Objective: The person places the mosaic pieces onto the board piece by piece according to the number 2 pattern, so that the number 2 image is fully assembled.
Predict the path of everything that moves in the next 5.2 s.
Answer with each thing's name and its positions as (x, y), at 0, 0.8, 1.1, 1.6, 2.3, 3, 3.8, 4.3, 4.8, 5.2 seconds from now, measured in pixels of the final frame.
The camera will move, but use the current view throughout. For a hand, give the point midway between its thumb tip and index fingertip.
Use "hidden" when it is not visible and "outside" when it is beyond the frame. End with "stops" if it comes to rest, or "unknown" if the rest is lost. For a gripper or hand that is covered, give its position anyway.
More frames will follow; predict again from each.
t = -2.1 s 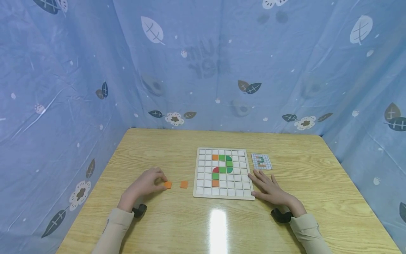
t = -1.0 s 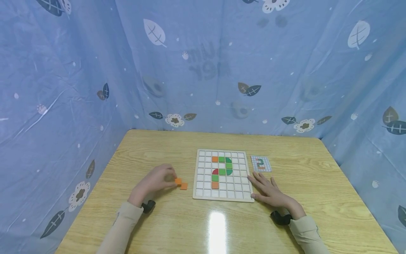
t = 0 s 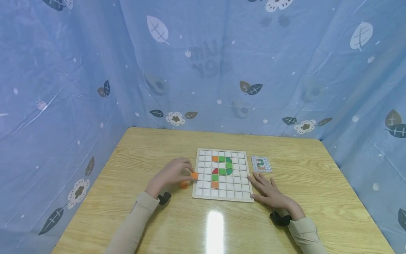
orange square mosaic tile: (195, 176) (205, 177) (209, 177) (214, 179) (220, 183) stops
left hand: (194, 178) (204, 179) (208, 179) (214, 182) (220, 186) (222, 187) (220, 186) (215, 183) (206, 179) (198, 178)

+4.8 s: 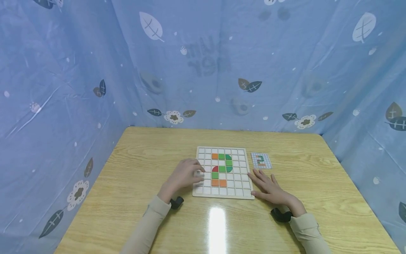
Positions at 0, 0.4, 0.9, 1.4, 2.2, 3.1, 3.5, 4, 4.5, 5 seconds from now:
orange square mosaic tile: (183, 184) (183, 184) (183, 184) (183, 184) (184, 182) (196, 176) (204, 178) (213, 180) (221, 181) (227, 183)
left hand: (205, 178) (198, 177) (190, 178) (184, 184) (183, 184) (195, 179) (202, 179) (212, 181) (220, 183) (226, 185)

